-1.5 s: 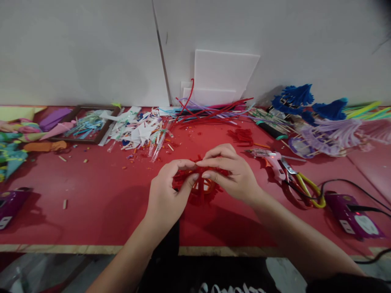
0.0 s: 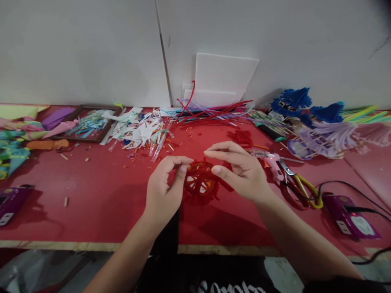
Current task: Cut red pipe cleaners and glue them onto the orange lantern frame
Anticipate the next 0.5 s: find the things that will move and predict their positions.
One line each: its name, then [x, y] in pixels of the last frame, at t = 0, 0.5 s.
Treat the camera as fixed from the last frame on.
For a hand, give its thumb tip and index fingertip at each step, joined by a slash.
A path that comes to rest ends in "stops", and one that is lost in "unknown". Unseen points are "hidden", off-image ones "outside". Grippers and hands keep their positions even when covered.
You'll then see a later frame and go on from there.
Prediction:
left hand: [185, 165]/[191, 164] [200, 174]/[199, 164]
right hand: [211, 168]/[204, 155] [223, 156]/[221, 159]

